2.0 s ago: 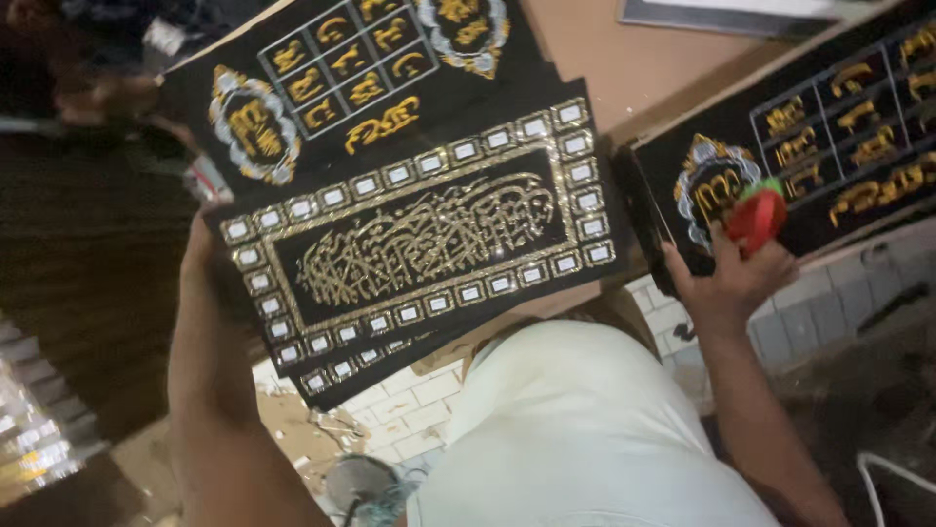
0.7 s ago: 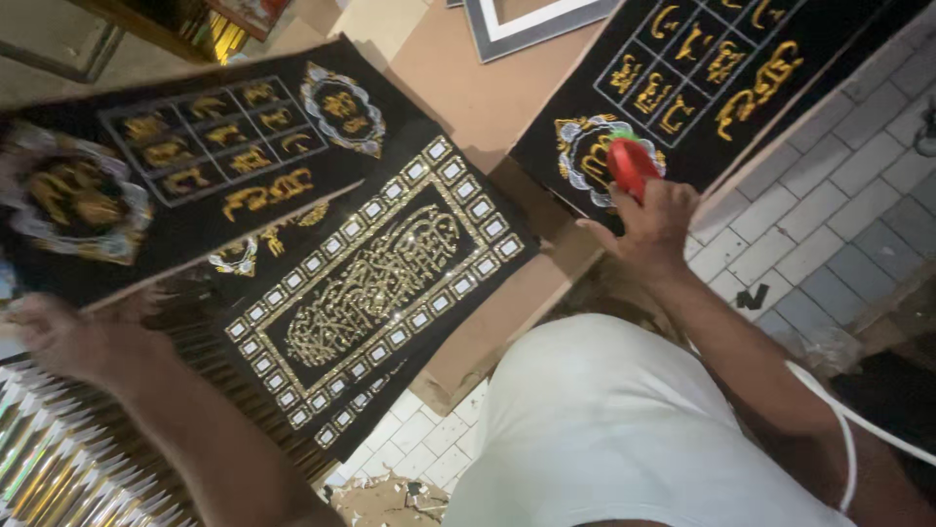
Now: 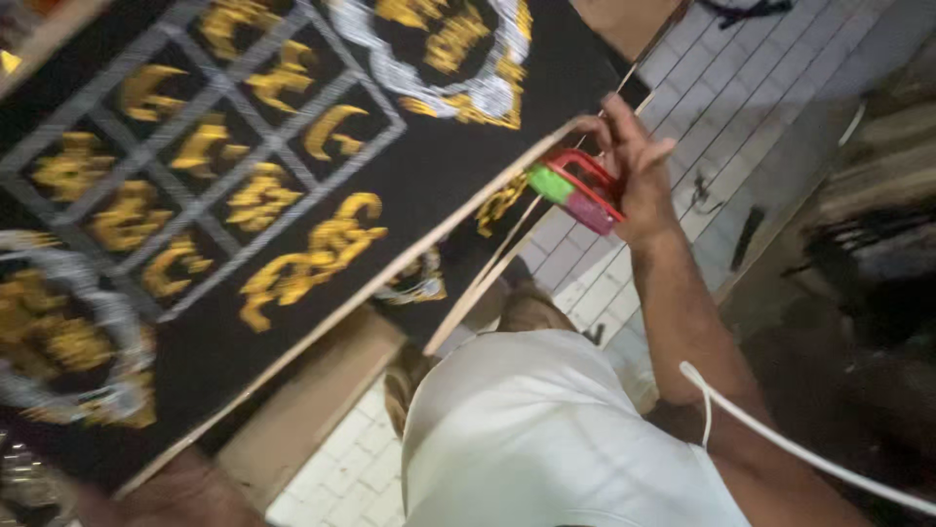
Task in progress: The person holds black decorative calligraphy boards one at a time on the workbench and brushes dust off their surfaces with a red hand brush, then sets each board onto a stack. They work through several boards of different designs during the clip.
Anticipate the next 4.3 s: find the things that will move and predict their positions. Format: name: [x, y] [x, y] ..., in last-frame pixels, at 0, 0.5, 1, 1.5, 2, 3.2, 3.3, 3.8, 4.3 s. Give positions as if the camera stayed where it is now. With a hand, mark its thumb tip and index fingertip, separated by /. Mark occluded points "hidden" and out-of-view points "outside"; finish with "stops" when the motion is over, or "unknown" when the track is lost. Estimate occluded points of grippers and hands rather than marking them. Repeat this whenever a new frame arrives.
black calligraphy board with grid and two medallions: [219, 168] [417, 151] [430, 166] [449, 168] [463, 149] [509, 125] [509, 122] [511, 121] [500, 118]
red hand brush with green bristles: [579, 190] [675, 95] [669, 111] [668, 99] [672, 83] outside outside [593, 70] [477, 203]
left hand: [22, 499]/[24, 435] [379, 338]/[351, 339] [446, 336]/[407, 329] [440, 330]/[417, 338] [446, 313]/[429, 321] [414, 259]/[420, 248] [415, 257]/[419, 247] [416, 254]/[414, 246] [411, 252]/[412, 245]
right hand: [663, 149]/[596, 96] [663, 55]/[656, 12] [644, 106]/[621, 59] [645, 92]/[659, 72] [648, 77]/[661, 57] outside outside [576, 87]/[584, 67] [496, 196]/[496, 183]

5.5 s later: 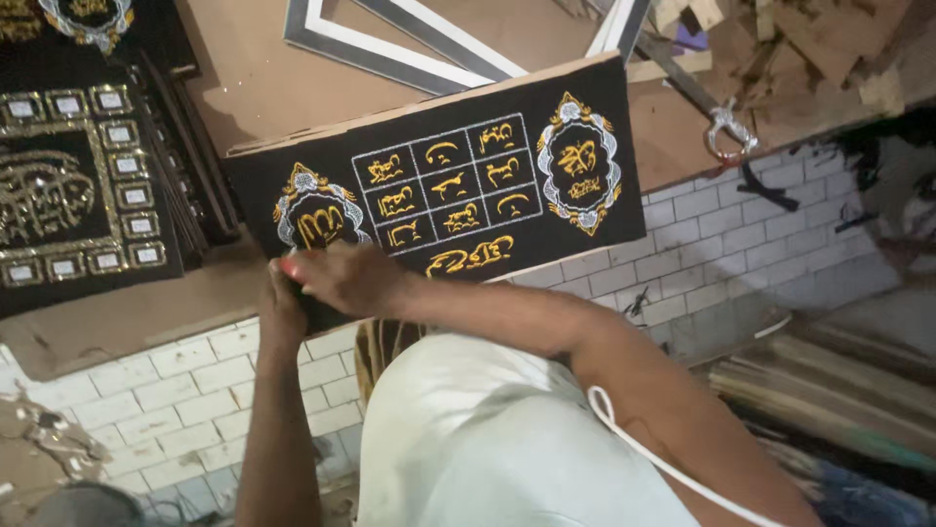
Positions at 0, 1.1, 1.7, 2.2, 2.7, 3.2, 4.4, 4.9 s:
black calligraphy board with grid and two medallions: [446, 192] [485, 154] [470, 159] [466, 179] [444, 190] [439, 186] [453, 184] [453, 184]
red hand brush with green bristles: [297, 269] [350, 235] [266, 165] [272, 176] [630, 42] [698, 153] [502, 157] [351, 187]
left hand: [274, 264]/[301, 260] [295, 238]/[326, 242] [294, 231]/[325, 234] [295, 255]/[306, 251] [275, 260]/[296, 258] [273, 258]/[292, 250] [341, 324]/[280, 283] outside
right hand: [322, 268]/[328, 254] [348, 231]/[352, 210] [300, 202]/[293, 187] [287, 196]/[300, 186] [595, 54]/[613, 30] [670, 157]/[684, 148] [485, 196]/[503, 120] [348, 200]/[338, 150]

